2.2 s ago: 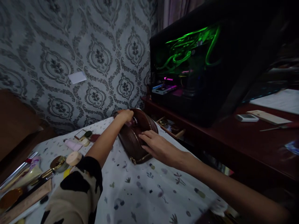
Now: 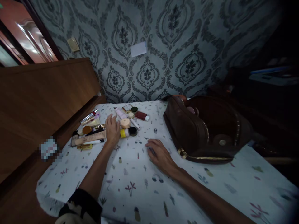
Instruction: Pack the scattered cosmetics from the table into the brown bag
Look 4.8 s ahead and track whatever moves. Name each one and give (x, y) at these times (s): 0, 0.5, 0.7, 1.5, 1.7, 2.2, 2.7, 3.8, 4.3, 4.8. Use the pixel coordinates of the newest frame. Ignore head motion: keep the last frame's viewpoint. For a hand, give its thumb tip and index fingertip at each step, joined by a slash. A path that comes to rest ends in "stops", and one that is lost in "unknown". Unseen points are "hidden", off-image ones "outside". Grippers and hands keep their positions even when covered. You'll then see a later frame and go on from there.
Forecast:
blue jar with peach lid: (125, 123) (127, 123) (128, 123) (126, 124) (124, 123) (137, 129) (147, 137) (151, 147) (152, 147) (152, 145)
left hand: (118, 121)/(118, 117) (125, 123)/(123, 116) (130, 125)/(128, 117) (128, 125)/(126, 118) (126, 124)/(124, 118) (140, 132)/(138, 122) (145, 134)/(145, 126) (141, 129)/(148, 131) (145, 134)/(149, 133) unknown
right hand: (150, 150)/(144, 147) (150, 150)/(144, 149) (150, 150)/(145, 149) (149, 150)/(145, 149) (149, 150)/(145, 149) (150, 149)/(145, 141) (150, 147)/(153, 131) (158, 137)/(153, 138) (159, 136)/(152, 136) (158, 137)/(150, 140)

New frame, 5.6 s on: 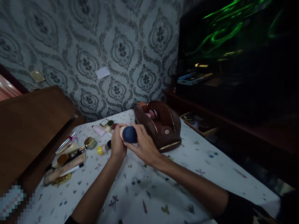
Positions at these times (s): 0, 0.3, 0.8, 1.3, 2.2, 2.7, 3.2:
blue jar with peach lid: (128, 134) (142, 117) (154, 103) (154, 105) (152, 103) (153, 113) hidden
left hand: (121, 127)/(124, 126) (129, 107)/(136, 110) (159, 97)/(154, 92) (156, 109)/(155, 98) (148, 99)/(147, 99) (148, 113)/(148, 118) (146, 114)/(149, 120)
right hand: (126, 142)/(127, 124) (139, 125)/(140, 107) (151, 110)/(154, 103) (152, 113)/(151, 103) (147, 106)/(151, 102) (151, 119)/(152, 111) unknown

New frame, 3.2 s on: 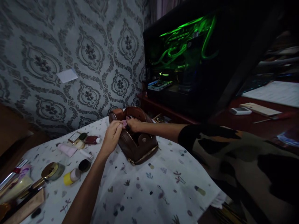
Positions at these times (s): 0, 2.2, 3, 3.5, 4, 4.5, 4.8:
left hand: (121, 124)/(125, 130) (121, 125)/(125, 131) (120, 126)/(127, 126) (101, 136)/(101, 130) (96, 137)/(92, 132) (91, 134)/(87, 132) (93, 132)/(88, 131)

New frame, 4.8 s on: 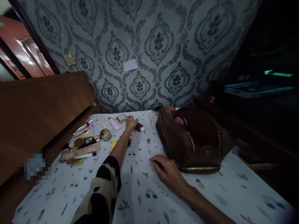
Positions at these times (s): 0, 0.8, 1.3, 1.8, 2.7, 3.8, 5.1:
glittery square gold compact: (121, 118) (121, 118) (121, 118) (121, 118) (125, 127) (130, 136) (134, 145)
left hand: (136, 119)/(133, 117) (127, 140)/(127, 138) (131, 132)/(129, 129) (121, 117)/(118, 115) (128, 125)/(128, 123) (130, 141)/(126, 131) (124, 139)/(130, 132)
right hand: (153, 162)/(148, 163) (154, 163)/(149, 163) (153, 163)/(148, 163) (153, 162)/(149, 164) (153, 163)/(149, 165) (151, 161)/(146, 161) (142, 137)/(140, 139)

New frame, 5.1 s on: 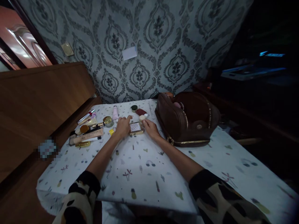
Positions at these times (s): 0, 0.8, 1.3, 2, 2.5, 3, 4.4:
glittery square gold compact: (136, 128) (139, 138) (139, 142) (138, 143) (139, 145) (144, 137) (142, 132)
left hand: (127, 123)/(132, 118) (129, 135)/(137, 128) (130, 138)/(137, 130) (131, 140)/(140, 131) (132, 137)/(139, 133) (141, 134)/(142, 132) (159, 152)/(159, 134)
right hand: (143, 121)/(141, 124) (145, 124)/(143, 126) (150, 131)/(148, 133) (147, 135)/(145, 133) (139, 154)/(137, 138) (149, 129)/(139, 137) (146, 134)/(138, 133)

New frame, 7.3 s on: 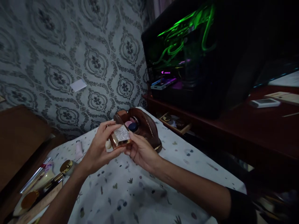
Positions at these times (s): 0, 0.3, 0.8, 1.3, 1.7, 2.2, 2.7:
glittery square gold compact: (121, 136) (129, 122) (132, 113) hidden hidden hidden hidden
left hand: (123, 143)/(122, 127) (129, 124)/(127, 113) (137, 122)/(133, 110) (140, 121)/(138, 108) (143, 122)/(139, 107) (141, 125)/(140, 109) (132, 127)/(132, 125)
right hand: (129, 131)/(123, 136) (130, 135)/(123, 135) (135, 121)/(129, 108) (138, 120)/(131, 108) (138, 119)/(129, 108) (138, 119)/(130, 108) (141, 122)/(138, 122)

